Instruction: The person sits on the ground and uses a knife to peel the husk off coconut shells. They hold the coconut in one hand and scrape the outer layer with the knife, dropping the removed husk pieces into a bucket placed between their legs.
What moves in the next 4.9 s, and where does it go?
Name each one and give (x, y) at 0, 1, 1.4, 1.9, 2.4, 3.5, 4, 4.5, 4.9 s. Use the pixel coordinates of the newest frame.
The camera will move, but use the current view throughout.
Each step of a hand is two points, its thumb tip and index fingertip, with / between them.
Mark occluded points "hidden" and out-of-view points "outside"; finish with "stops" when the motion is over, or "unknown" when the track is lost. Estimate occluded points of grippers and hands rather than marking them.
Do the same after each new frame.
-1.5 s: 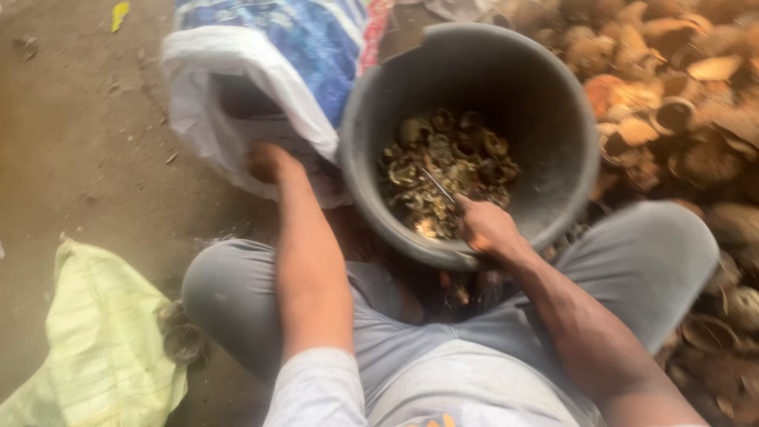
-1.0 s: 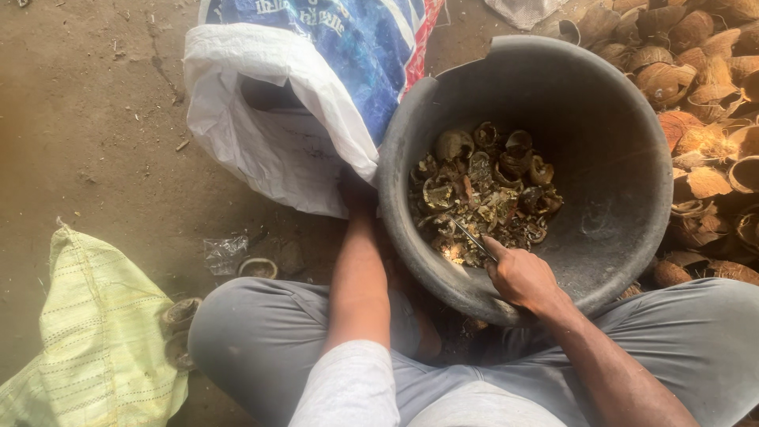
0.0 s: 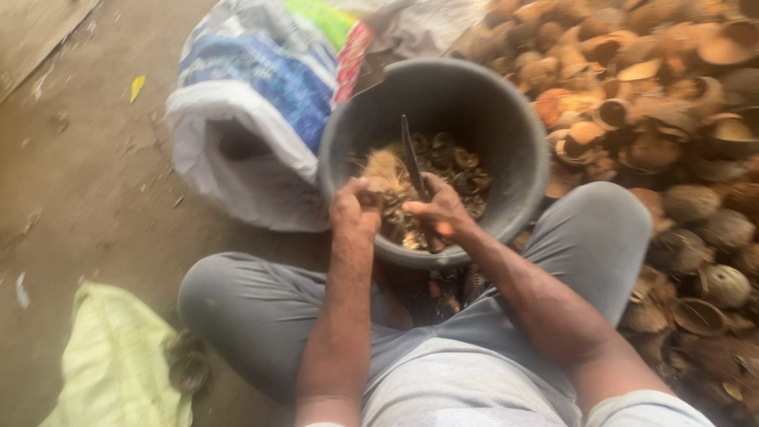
metal knife: (416, 178) (425, 191) (406, 207) (406, 209) (407, 214) (407, 213) (411, 213) (405, 221) (407, 211)
coconut shell piece with fibrous tuft: (382, 173) (378, 174) (363, 178) (369, 180) (376, 183) (380, 180) (368, 183) (363, 174) (375, 180)
left hand: (364, 185)/(360, 180) (361, 159)/(380, 150) (350, 161)/(356, 158) (365, 162)/(370, 158) (369, 166)/(373, 171) (378, 167)/(385, 164) (362, 175)/(359, 162) (373, 178)/(371, 159) (390, 182)/(383, 168)
right hand: (403, 206)/(407, 179) (430, 201)/(417, 183) (445, 222)/(423, 205) (448, 225)/(422, 207) (431, 232)/(416, 210) (440, 236)/(424, 211) (435, 233)/(424, 215) (427, 236)/(414, 221) (421, 228)/(412, 215)

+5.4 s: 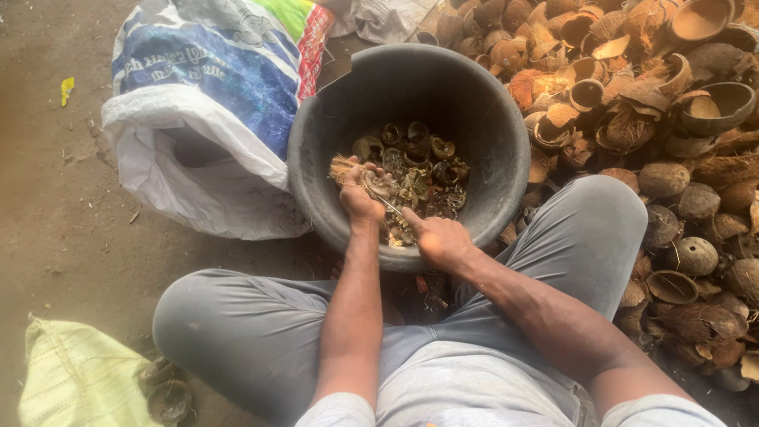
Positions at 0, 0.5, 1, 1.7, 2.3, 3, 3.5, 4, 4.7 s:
metal knife: (394, 209) (392, 206) (422, 187) (410, 190) (406, 200) (411, 157) (412, 171) (386, 206) (378, 207)
coconut shell piece with fibrous tuft: (359, 176) (359, 181) (325, 168) hidden hidden hidden hidden hidden hidden
small cup-shaped brown coconut shell: hidden hidden hidden hidden hidden (345, 160) (392, 174) (344, 177) (362, 177)
left hand: (356, 169)/(353, 156) (365, 174)/(367, 168) (329, 160)/(334, 152) (198, 182)/(200, 188) (295, 186)/(276, 197) (361, 173)/(310, 151) (361, 167)/(387, 160) (318, 165)/(334, 150) (348, 170)/(348, 156)
right hand: (427, 230)/(405, 203) (406, 227)/(399, 209) (427, 207)/(425, 189) (410, 210)/(415, 188) (408, 225)/(414, 201) (407, 165)/(403, 163) (398, 185)/(403, 176) (417, 229)/(404, 205) (404, 233)/(393, 208)

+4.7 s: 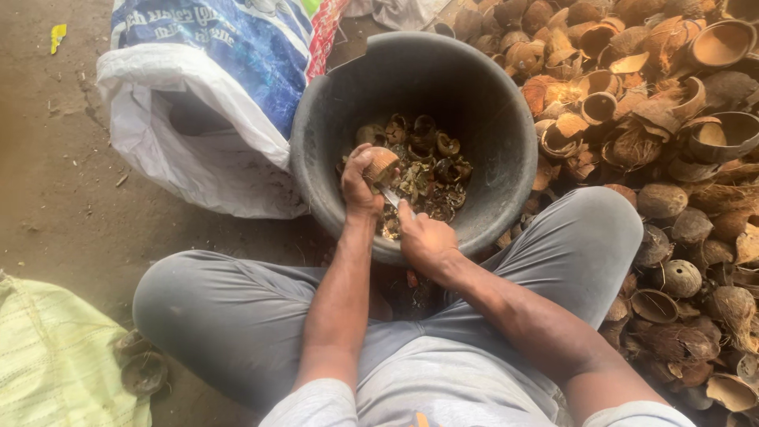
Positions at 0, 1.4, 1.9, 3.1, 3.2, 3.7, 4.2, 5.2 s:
metal knife: (393, 198) (399, 207) (396, 194) (400, 198) (396, 204) (407, 205) (397, 215) (397, 210)
left hand: (368, 157)/(368, 143) (388, 161)/(387, 154) (349, 146)/(363, 149) (375, 156)/(380, 156) (369, 155)/(375, 156) (376, 158)/(388, 150) (380, 158)/(385, 150) (354, 151)/(378, 143)
right hand: (415, 227)/(407, 201) (420, 232)/(411, 205) (410, 223)/(405, 196) (419, 224)/(411, 197) (407, 227)/(406, 202) (418, 221)/(407, 199) (401, 228)/(390, 209) (421, 232)/(407, 207)

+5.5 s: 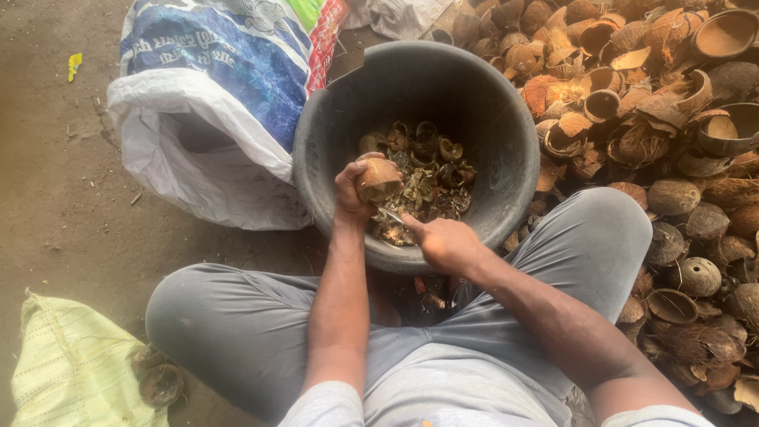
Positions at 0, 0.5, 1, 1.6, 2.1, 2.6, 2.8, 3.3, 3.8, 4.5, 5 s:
metal knife: (395, 217) (393, 204) (392, 216) (386, 214) (394, 225) (391, 224) (390, 227) (394, 212) (404, 211) (406, 203) (398, 205)
left hand: (365, 162)/(384, 154) (349, 159)/(367, 152) (345, 157)/(371, 148) (360, 161)/(380, 151) (353, 164)/(375, 151) (347, 169)/(370, 154) (351, 170)/(374, 155) (371, 165)/(381, 152) (358, 157)/(373, 146) (356, 157)/(369, 145) (365, 156)/(380, 153)
right hand: (428, 234)/(403, 209) (400, 223)/(390, 200) (415, 236)/(401, 215) (393, 229)/(380, 201) (404, 244)/(393, 219) (402, 243)/(396, 226) (409, 249)/(402, 234) (400, 228)/(392, 208) (438, 234)/(418, 205) (438, 233)/(421, 200) (419, 231)/(409, 198)

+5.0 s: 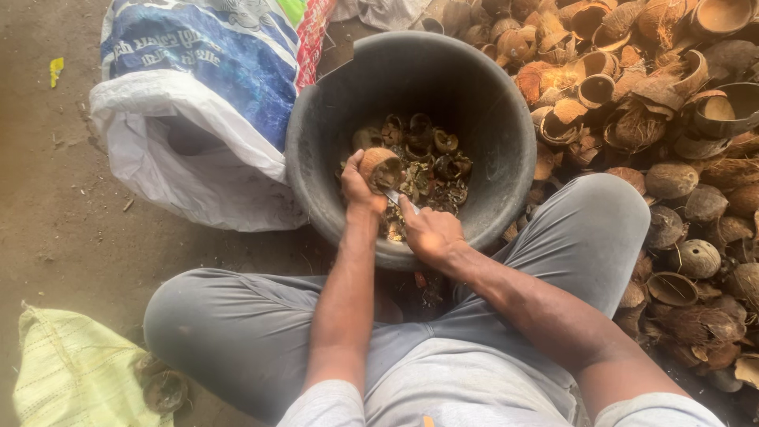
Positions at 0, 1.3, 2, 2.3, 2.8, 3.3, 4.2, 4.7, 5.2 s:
small cup-shaped brown coconut shell: (381, 170) (378, 165) (387, 170) (383, 171) (378, 169) (373, 165) (375, 173) (374, 170) (360, 166)
left hand: (357, 150)/(373, 147) (368, 149)/(364, 153) (362, 154)/(376, 146) (357, 159)/(367, 154) (357, 153)/(372, 148) (355, 155)/(360, 152) (355, 161)/(368, 150) (356, 159)/(363, 147) (331, 157)/(342, 150)
right hand: (417, 223)/(405, 191) (398, 212)/(398, 190) (410, 222)/(404, 203) (389, 212)/(385, 202) (397, 219)/(388, 206) (391, 211)/(389, 199) (401, 229)/(385, 192) (398, 213)/(387, 188) (398, 218)/(392, 205)

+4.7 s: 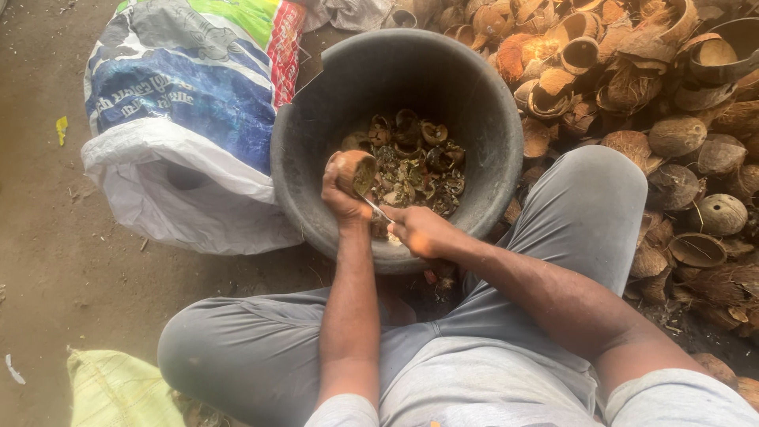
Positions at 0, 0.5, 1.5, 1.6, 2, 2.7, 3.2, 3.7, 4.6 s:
metal knife: (378, 211) (371, 195) (377, 210) (377, 211) (380, 210) (375, 202) (368, 216) (374, 214) (393, 192)
small cup-shaped brown coconut shell: (355, 172) (342, 170) (342, 176) (342, 175) (356, 171) (331, 173) (347, 179) (345, 170) (347, 165)
left hand: (334, 165)/(340, 151) (310, 167)/(322, 157) (324, 171)/(328, 151) (324, 172)/(329, 151) (343, 164)/(345, 147) (300, 164)/(315, 150) (324, 170)/(339, 155) (321, 163)/(327, 146) (321, 153)/(336, 144)
right hand: (384, 212)/(368, 188) (387, 216)/(381, 203) (413, 226)/(392, 207) (413, 226)/(391, 208) (407, 225)/(392, 206) (396, 223)/(386, 204) (384, 228)/(381, 234) (378, 224)/(368, 210) (399, 207)/(416, 207)

